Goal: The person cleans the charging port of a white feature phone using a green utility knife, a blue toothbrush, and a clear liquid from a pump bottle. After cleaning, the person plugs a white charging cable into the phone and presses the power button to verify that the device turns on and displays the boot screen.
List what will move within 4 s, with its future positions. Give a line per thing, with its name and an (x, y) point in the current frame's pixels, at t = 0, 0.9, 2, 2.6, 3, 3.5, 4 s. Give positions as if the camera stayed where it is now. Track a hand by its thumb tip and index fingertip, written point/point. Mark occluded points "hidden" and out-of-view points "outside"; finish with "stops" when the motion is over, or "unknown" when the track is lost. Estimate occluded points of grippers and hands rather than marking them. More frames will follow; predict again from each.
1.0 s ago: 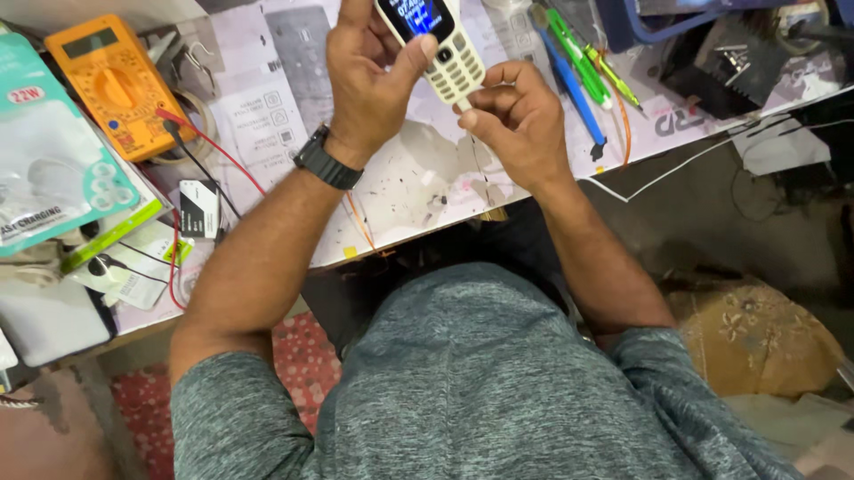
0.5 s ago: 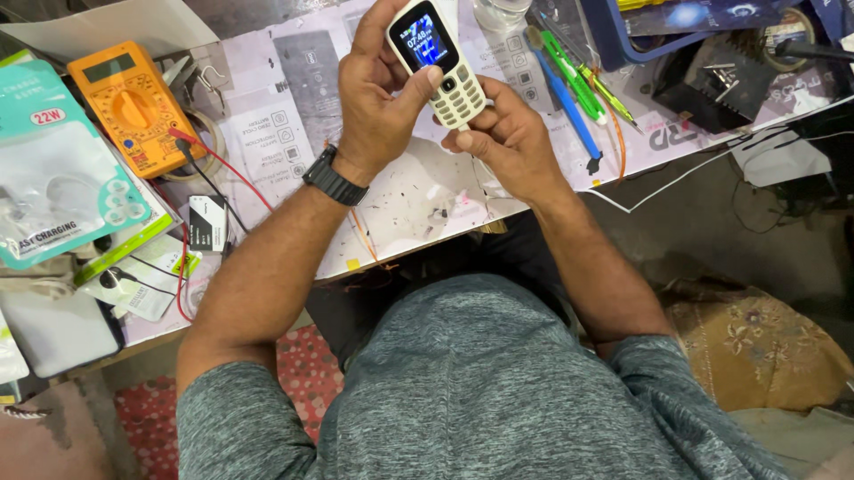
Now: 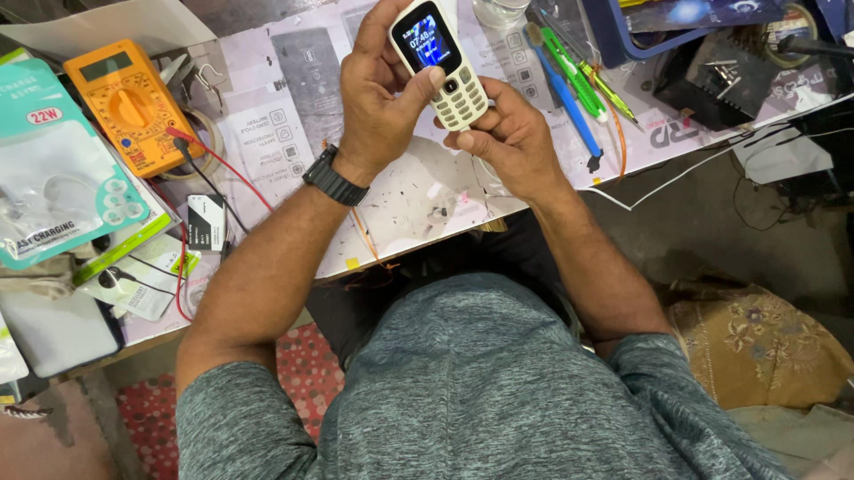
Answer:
left hand: (436, 70)/outside (442, 70)/outside (419, 56)/(402, 47) (417, 56)/(399, 45) (420, 56)/(401, 44) (425, 61)/(404, 51) (426, 65)/(411, 49)
right hand: (460, 136)/(459, 84) (461, 130)/(466, 77) (463, 118)/(474, 109) (464, 122)/(476, 118) (465, 125)/(476, 123) stops

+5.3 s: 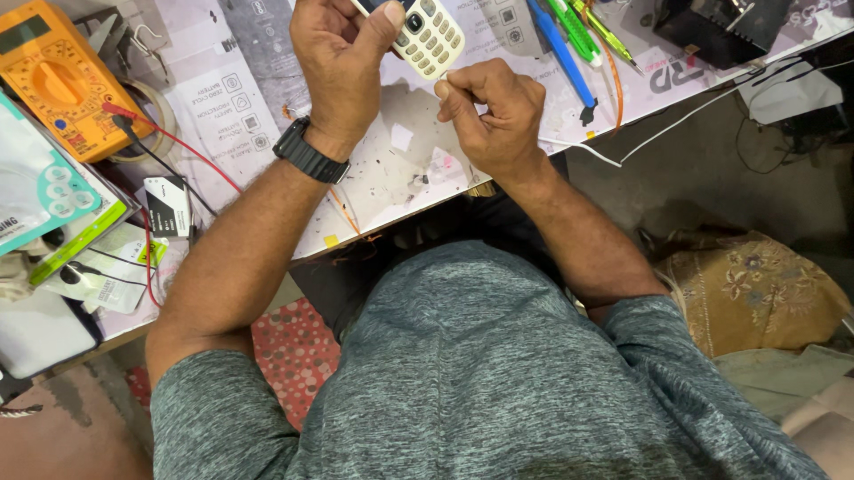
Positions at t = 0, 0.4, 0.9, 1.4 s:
white feature phone: (406, 15) (406, 18) (392, 10) (385, 1)
white charging cable: (619, 164) (617, 165) (641, 161) (648, 163)
left hand: (392, 6)/(371, 2) (391, 9)/outside (392, 10)/outside (387, 7)/outside

